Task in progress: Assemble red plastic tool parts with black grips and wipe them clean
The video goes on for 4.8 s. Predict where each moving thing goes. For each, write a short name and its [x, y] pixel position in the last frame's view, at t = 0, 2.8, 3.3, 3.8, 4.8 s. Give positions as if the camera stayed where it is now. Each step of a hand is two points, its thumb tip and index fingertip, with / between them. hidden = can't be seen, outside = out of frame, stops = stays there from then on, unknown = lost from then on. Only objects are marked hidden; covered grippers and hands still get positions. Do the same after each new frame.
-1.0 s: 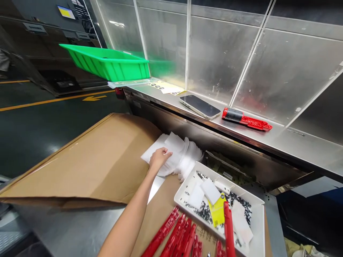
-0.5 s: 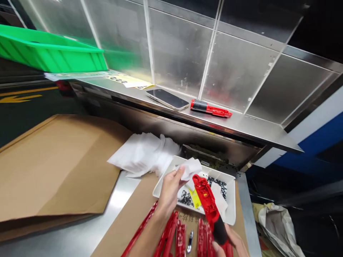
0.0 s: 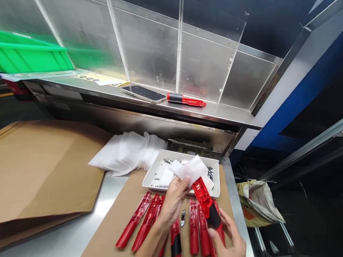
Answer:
red tool part with black grip: [175, 236] [175, 236] [178, 224] [201, 248] [177, 230]
right hand: [212, 228]/[218, 212] [176, 252]/[181, 250] [175, 255]/[182, 253] outside [213, 252]/[208, 245]

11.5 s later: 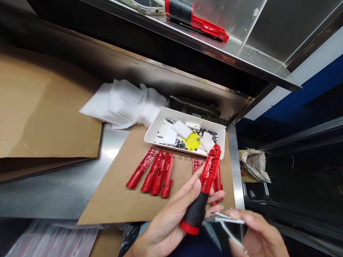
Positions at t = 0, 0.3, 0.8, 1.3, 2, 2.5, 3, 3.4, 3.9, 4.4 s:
red tool part with black grip: [203, 190] [174, 170] [168, 160] [192, 159] [197, 171] [194, 174] [194, 172] [194, 174] [200, 170] [205, 167]
metal nail clipper: hidden [198, 180] [185, 168] hidden hidden hidden hidden hidden hidden hidden
white wiping sponge: [208, 142] [208, 142] [210, 137] [224, 108] [261, 144] hidden hidden hidden hidden hidden
left hand: [200, 179]/[200, 170] [181, 174]/[171, 158] [166, 160]/[172, 157] [184, 154]/[197, 157] [192, 170]/[200, 182] [195, 176]/[194, 186] [196, 186]/[190, 185] [195, 184]/[194, 185] unknown

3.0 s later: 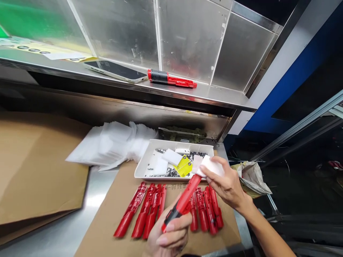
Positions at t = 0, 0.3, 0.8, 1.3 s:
red tool part with black grip: [183, 201] [182, 203] [189, 198] [195, 194]
white wiping sponge: [211, 168] [211, 173] [223, 162] [224, 160]
right hand: [205, 192]/[193, 185] [208, 190]/[196, 182] [211, 190]/[203, 177] [214, 186]/[209, 171]

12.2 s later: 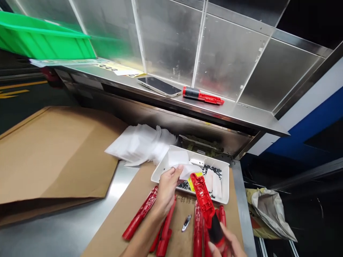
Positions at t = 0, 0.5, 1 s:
white foam sleeve: [181, 163] [183, 172] [202, 181]
left hand: [184, 164]/[187, 171] [192, 176]/[193, 181] [200, 193]/[203, 183]

